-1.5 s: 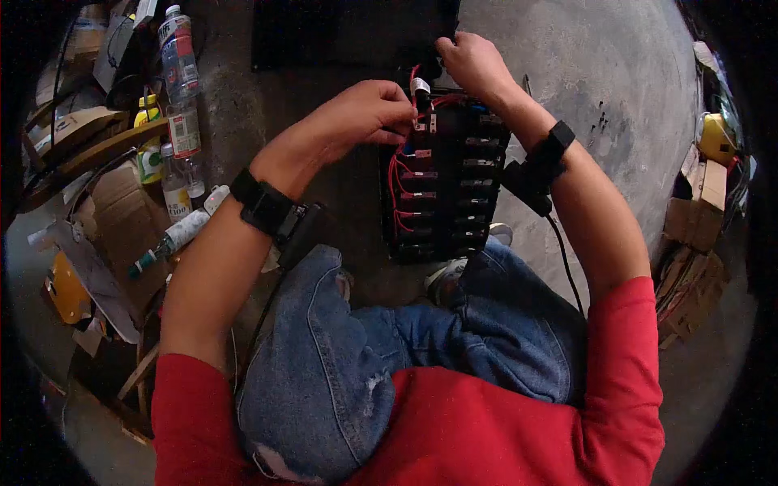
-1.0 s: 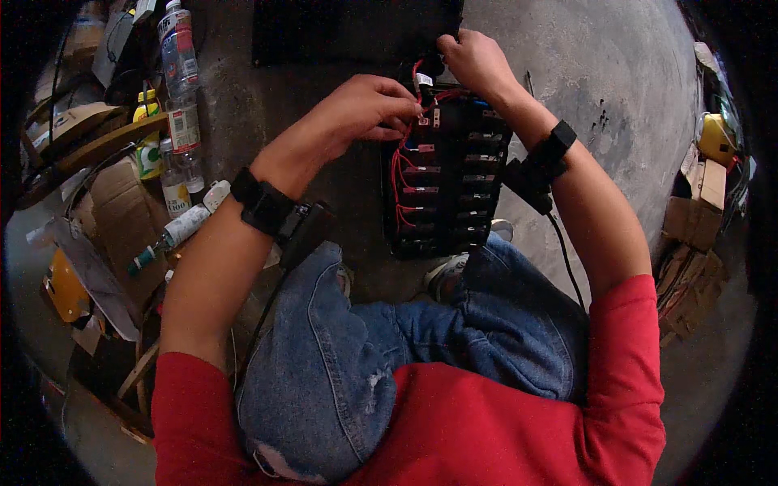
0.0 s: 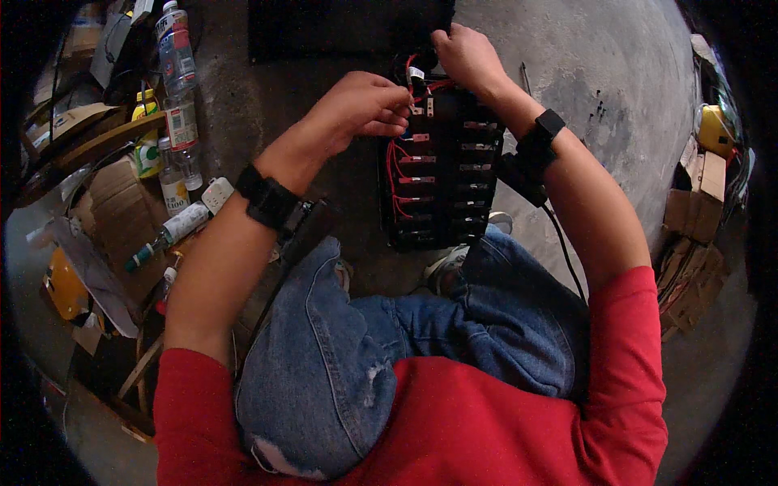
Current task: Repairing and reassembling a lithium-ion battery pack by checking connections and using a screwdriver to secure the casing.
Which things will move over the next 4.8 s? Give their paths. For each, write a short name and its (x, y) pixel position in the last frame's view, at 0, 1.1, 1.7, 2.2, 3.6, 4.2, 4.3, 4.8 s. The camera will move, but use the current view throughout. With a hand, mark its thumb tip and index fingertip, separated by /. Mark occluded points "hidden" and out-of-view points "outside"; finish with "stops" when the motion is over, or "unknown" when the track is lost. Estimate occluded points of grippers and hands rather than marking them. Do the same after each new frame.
left hand: (414, 96)/(411, 107) (417, 92)/(414, 97) (420, 89)/(420, 96) (428, 96)/(426, 103) (426, 90)/(424, 99) (432, 89)/(427, 101) stops
right hand: (438, 32)/(446, 42) (436, 20)/(448, 33) (451, 103)/(454, 93) (344, 212)/(339, 204) (426, 230)/(416, 214) (442, 107)/(442, 96) (438, 109)/(437, 98) (436, 109)/(434, 97)

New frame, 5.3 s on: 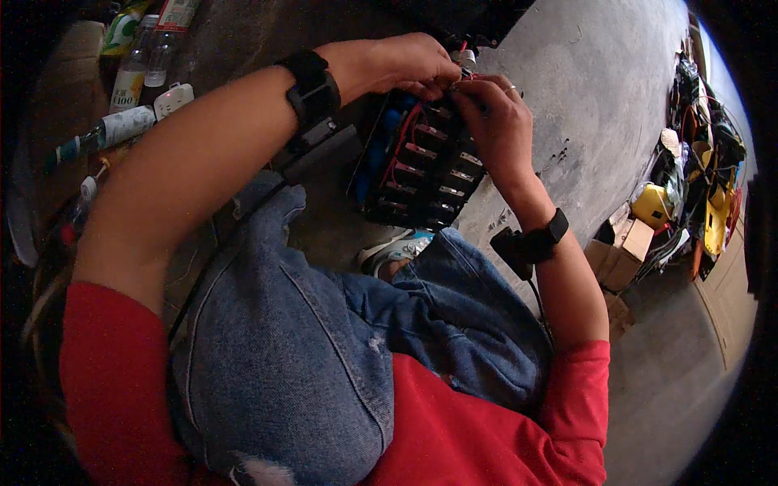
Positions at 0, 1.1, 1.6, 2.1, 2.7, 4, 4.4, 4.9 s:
left hand: (464, 79)/(455, 87) (471, 80)/(456, 87) (467, 78)/(457, 82) (465, 76)/(458, 82) (464, 77)/(456, 83) (456, 75)/(449, 83) (438, 52)/(426, 65) outside
right hand: (459, 95)/(464, 87) (461, 95)/(471, 90) (464, 97)/(468, 85) (467, 93)/(476, 87) (457, 95)/(469, 87) (457, 90)/(465, 89) (444, 90)/(451, 90) (434, 83)/(436, 81)

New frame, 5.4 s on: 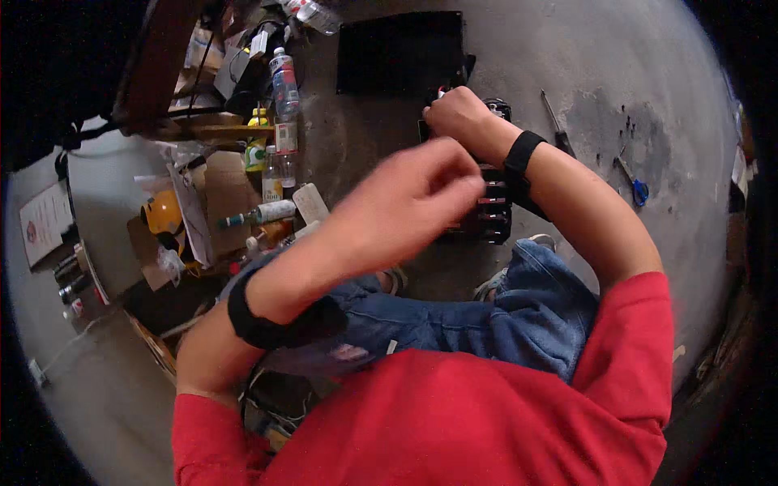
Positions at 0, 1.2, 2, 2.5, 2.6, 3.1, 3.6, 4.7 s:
left hand: (478, 185)/(473, 187) (520, 241)/(526, 226) (423, 288)/(432, 278) (507, 254)/(516, 240) (529, 246)/(537, 232) (552, 243)/(556, 228) (468, 278)/(477, 263) (416, 300)/(426, 286)
right hand: (437, 127)/(444, 127) (462, 122)/(471, 116) (462, 122)/(465, 113) (459, 123)/(469, 115) (454, 122)/(466, 116) (453, 125)/(466, 118) (455, 125)/(468, 116) (457, 120)/(468, 110)

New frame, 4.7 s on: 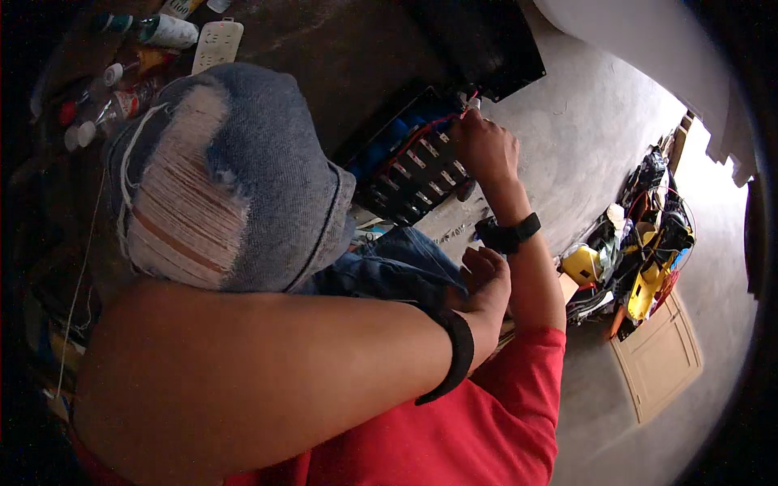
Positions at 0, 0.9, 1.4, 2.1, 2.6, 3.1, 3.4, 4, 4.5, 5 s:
left hand: (316, 255)/(328, 240) (314, 258)/(331, 243) (340, 260)/(359, 246) (429, 269)/(447, 259) (437, 272)/(451, 258) (440, 272)/(452, 257) (406, 273)/(434, 259) (429, 269)/(450, 251) (442, 276)/(448, 258) (426, 267)/(439, 249)
right hand: (460, 123)/(469, 120) (456, 126)/(464, 120) (458, 124)/(469, 113) (457, 123)/(468, 119) (457, 124)/(466, 123) (454, 124)/(464, 120) (455, 126)/(464, 125) (462, 121)/(470, 118) (457, 126)/(464, 121) (521, 147)/(523, 152)

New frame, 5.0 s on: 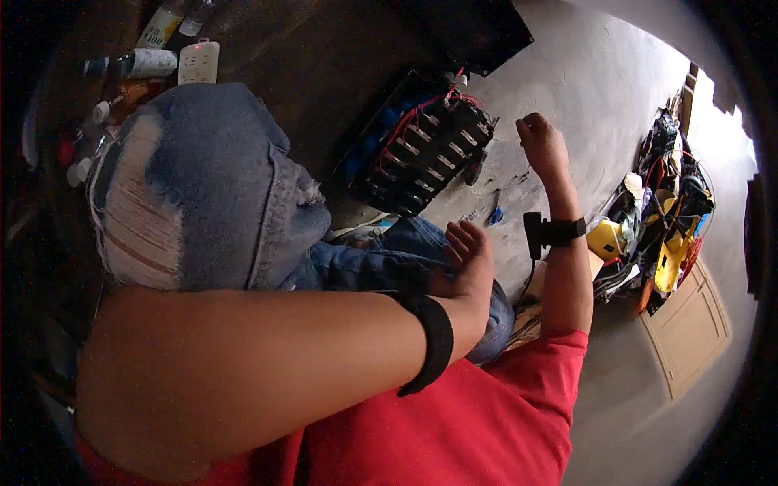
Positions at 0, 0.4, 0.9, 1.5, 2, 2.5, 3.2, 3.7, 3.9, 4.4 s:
screwdriver with black and red handle: (478, 162) (478, 162) (501, 163) (592, 234) (551, 188) (546, 192) (543, 186) stops
left hand: (432, 257)/(445, 237) (398, 261)/(402, 239) (403, 288)/(403, 268) (418, 264)/(424, 245) (428, 265)/(434, 246) (428, 265)/(433, 248) (427, 264)/(435, 245) (424, 264)/(435, 246) (424, 264)/(431, 246) (430, 266)/(440, 248)
right hand: (520, 121)/(524, 126) (474, 169)/(483, 168) (480, 168)/(494, 163) (549, 180)/(557, 158) (525, 157)/(536, 142) (520, 156)/(533, 142) stops

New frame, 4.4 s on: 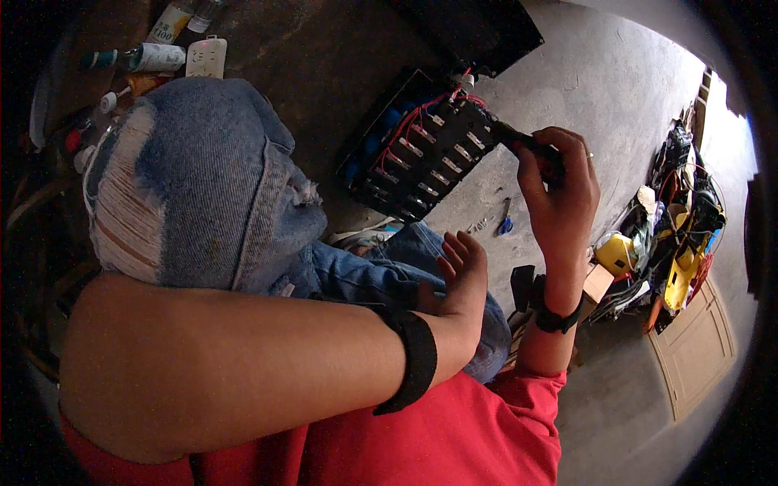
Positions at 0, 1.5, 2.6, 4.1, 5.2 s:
left hand: (429, 273)/(442, 255) (422, 267)/(432, 249) (425, 264)/(434, 245) (251, 226)/(267, 204) (267, 239)/(285, 214)
right hand: (525, 153)/(539, 141) (521, 151)/(557, 143) (523, 155)/(546, 138) (553, 162)/(535, 142) (546, 192)/(545, 182)

